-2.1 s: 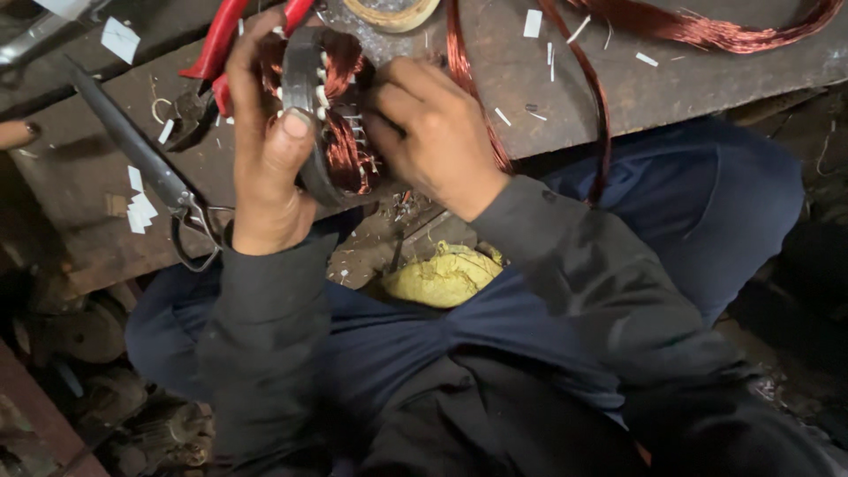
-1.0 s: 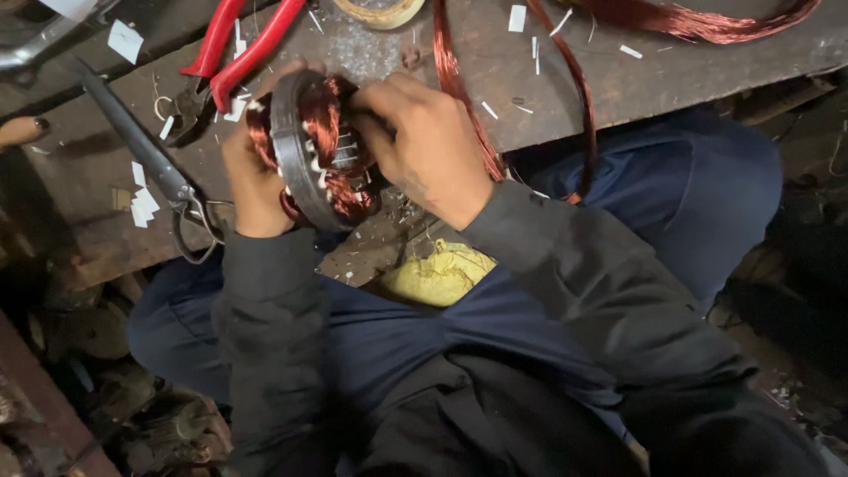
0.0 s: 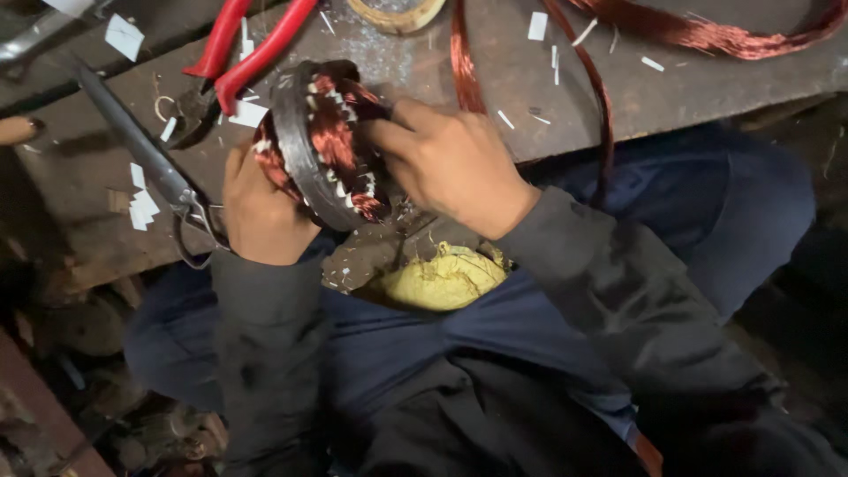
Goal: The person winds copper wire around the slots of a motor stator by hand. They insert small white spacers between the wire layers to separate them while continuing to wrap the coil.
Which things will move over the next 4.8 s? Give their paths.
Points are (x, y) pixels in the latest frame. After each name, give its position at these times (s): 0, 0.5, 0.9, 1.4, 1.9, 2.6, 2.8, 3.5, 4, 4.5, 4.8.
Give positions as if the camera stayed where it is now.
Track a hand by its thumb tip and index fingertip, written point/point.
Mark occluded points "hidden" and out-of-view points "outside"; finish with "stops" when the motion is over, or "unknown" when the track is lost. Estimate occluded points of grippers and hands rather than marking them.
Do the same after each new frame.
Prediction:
motor stator with copper windings: (322, 146) (317, 143) (321, 139) (323, 140) (325, 135) (326, 149) (329, 153) (334, 127) (348, 127) (341, 127) (337, 132)
left hand: (342, 171)/(321, 133) (305, 185)/(310, 145) (320, 177)/(305, 150) (293, 155)/(305, 127) (289, 125)/(294, 128) (313, 150)/(300, 116) (317, 163)/(318, 121) (313, 158)/(322, 133) (311, 159)/(316, 137) (308, 158)/(306, 134) (317, 150)/(318, 124)
right hand: (397, 161)/(370, 128) (390, 166)/(382, 140) (380, 177)/(383, 163) (397, 167)/(390, 151) (386, 164)/(385, 130) (388, 170)/(392, 137) (385, 170)/(392, 149) (416, 173)/(394, 151) (418, 151)/(428, 130) (417, 156)/(423, 147) (389, 181)/(398, 173)

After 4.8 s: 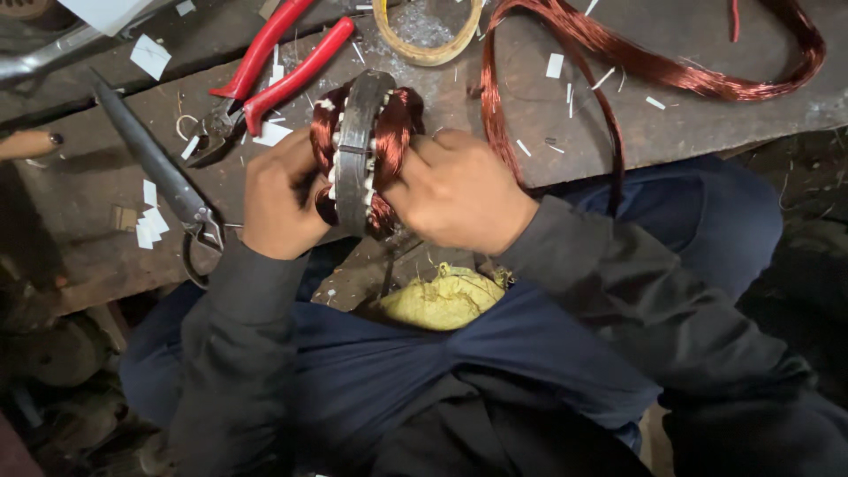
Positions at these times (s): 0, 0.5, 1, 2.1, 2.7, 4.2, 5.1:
motor stator with copper windings: (364, 152) (376, 162) (377, 162) (377, 175) (368, 178) (363, 179) (346, 188)
left hand: (344, 169)/(347, 145) (324, 181)/(333, 165) (362, 174)/(360, 157) (333, 198)/(352, 171) (340, 206)/(335, 185) (358, 207)/(347, 160) (348, 198)/(346, 157)
right hand: (410, 201)/(420, 193) (468, 163)/(449, 138) (422, 198)/(423, 186) (464, 191)/(440, 170) (418, 192)/(421, 174) (420, 214)/(417, 182) (408, 193)/(403, 183)

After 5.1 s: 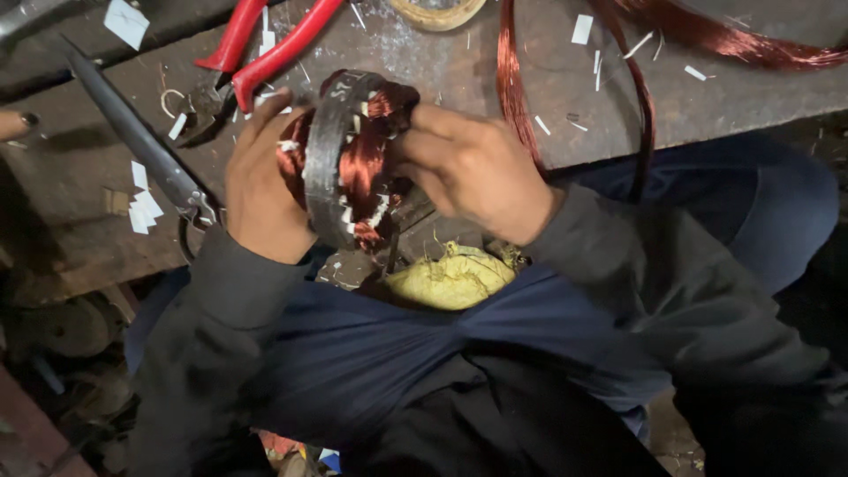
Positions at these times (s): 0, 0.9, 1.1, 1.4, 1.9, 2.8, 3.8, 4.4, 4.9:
motor stator with copper windings: (347, 159) (365, 151) (363, 144) (368, 157) (375, 141) (388, 82) (364, 148) (364, 148) (375, 136)
small white paper spacer: hidden hidden hidden hidden hidden (130, 167) (456, 325) (487, 315) hidden
left hand: (349, 171)/(346, 123) (365, 176)/(359, 126) (354, 189)/(359, 143) (357, 203)/(358, 162) (363, 203)/(350, 162) (145, 179)/(107, 180) (453, 329)/(443, 304) (480, 313)/(473, 309) (375, 201)/(264, 91)
right hand: (416, 164)/(411, 153) (425, 179)/(421, 138) (429, 176)/(422, 121) (443, 173)/(430, 148) (459, 168)/(438, 149) (445, 124)/(454, 113) (469, 344)/(474, 320) (494, 314)/(500, 298) (435, 160)/(438, 146)

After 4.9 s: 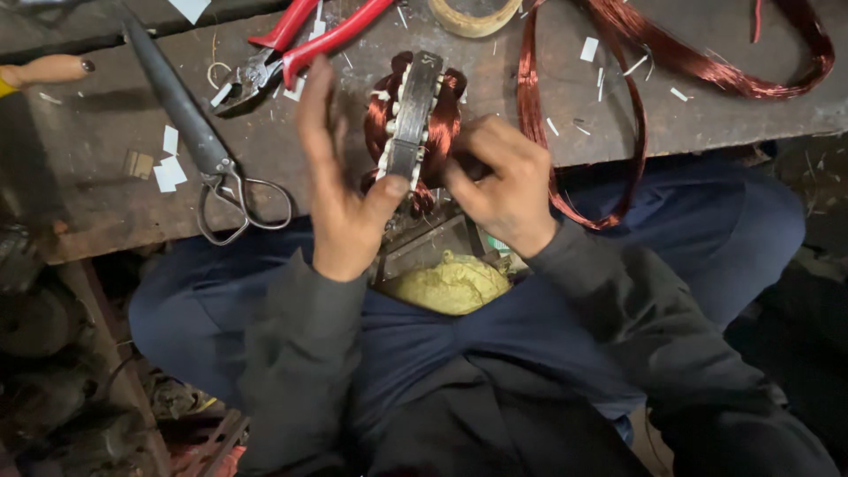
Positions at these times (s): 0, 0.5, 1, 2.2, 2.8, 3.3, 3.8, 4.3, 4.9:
motor stator with copper windings: (415, 125) (410, 132) (413, 136) (448, 145) (429, 162) (403, 164) (407, 165) (407, 166) (496, 107)
left hand: (406, 183)/(316, 82) (394, 180)/(374, 86) (394, 183)/(380, 88) (415, 164)/(363, 113) (432, 162)/(417, 128) (407, 134)/(415, 110) (408, 138)/(419, 114) (433, 163)/(433, 134) (449, 153)/(433, 112)
right hand: (452, 162)/(456, 149) (446, 171)/(445, 160) (447, 165)/(450, 148) (459, 226)/(487, 163) (395, 267)/(435, 191) (463, 110)/(491, 67) outside (382, 246)/(406, 188) (600, 51)/(577, 63)

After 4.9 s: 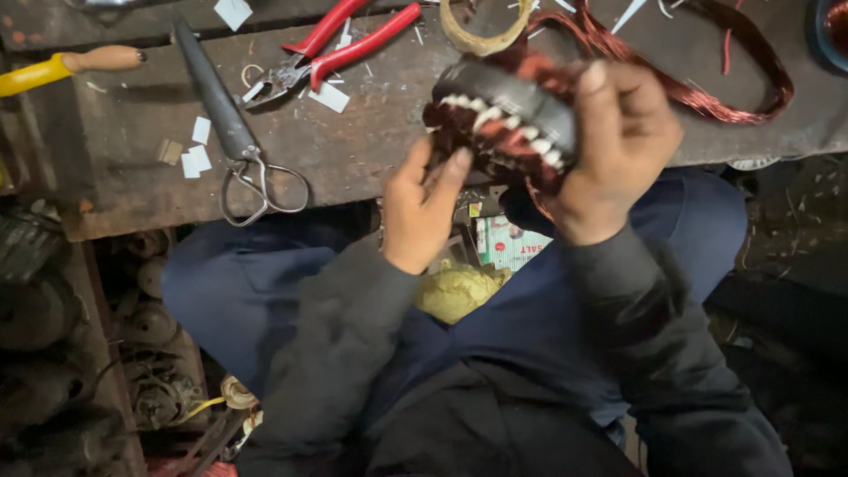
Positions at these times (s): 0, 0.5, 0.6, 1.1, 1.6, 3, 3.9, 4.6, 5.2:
motor stator with copper windings: (510, 117) (521, 129) (516, 134) (474, 154) (446, 158) (448, 146) (471, 151) (445, 174) (381, 155)
thin copper wire coil: (563, 53) (563, 53) (563, 53) (563, 53) (563, 53) (563, 53) (563, 53) (563, 53) (553, 135)
left hand: (462, 160)/(450, 124) (458, 160)/(441, 114) (460, 153)/(448, 118) (429, 158)/(432, 122) (399, 186)/(419, 89) (393, 140)/(438, 101) (405, 154)/(441, 122) (459, 162)/(451, 126) (391, 116)/(412, 92)
right hand: (601, 73)/(581, 83) (631, 79)/(594, 96) (612, 107)/(586, 115) (528, 195)/(545, 177) (465, 144)/(491, 87) (489, 111)/(496, 85) (424, 213)/(480, 162) (406, 248)/(451, 194) (504, 141)/(497, 119)

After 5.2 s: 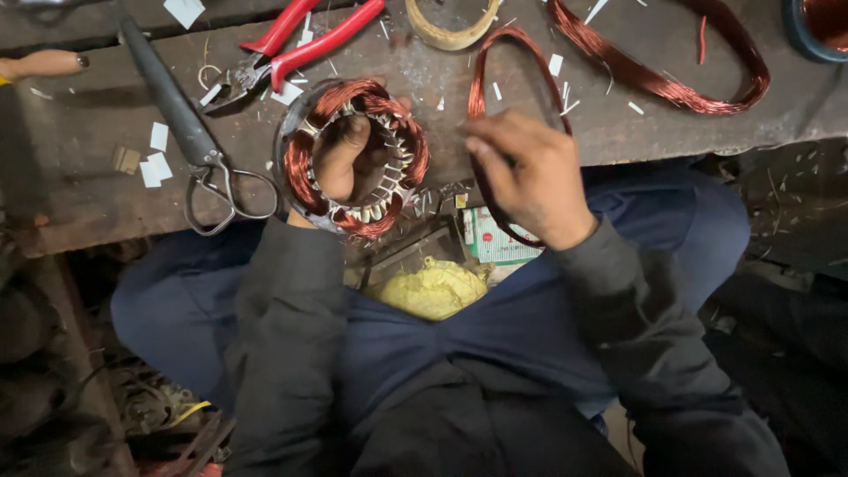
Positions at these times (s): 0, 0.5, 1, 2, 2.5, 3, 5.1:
motor stator with copper windings: (352, 158) (360, 154) (363, 143) (373, 157) (363, 146) (370, 156) (357, 146)
thin copper wire coil: (521, 135) (502, 154) (519, 97) (540, 40) stops
left hand: (359, 118)/(382, 92) (362, 116)/(378, 95) (362, 110)/(369, 88) (376, 114)/(389, 100) (369, 104)/(376, 87) (385, 111)/(387, 98) (340, 95)/(341, 62)
right hand: (474, 141)/(466, 119) (463, 157)/(468, 133) (475, 93)/(467, 78) outside unknown

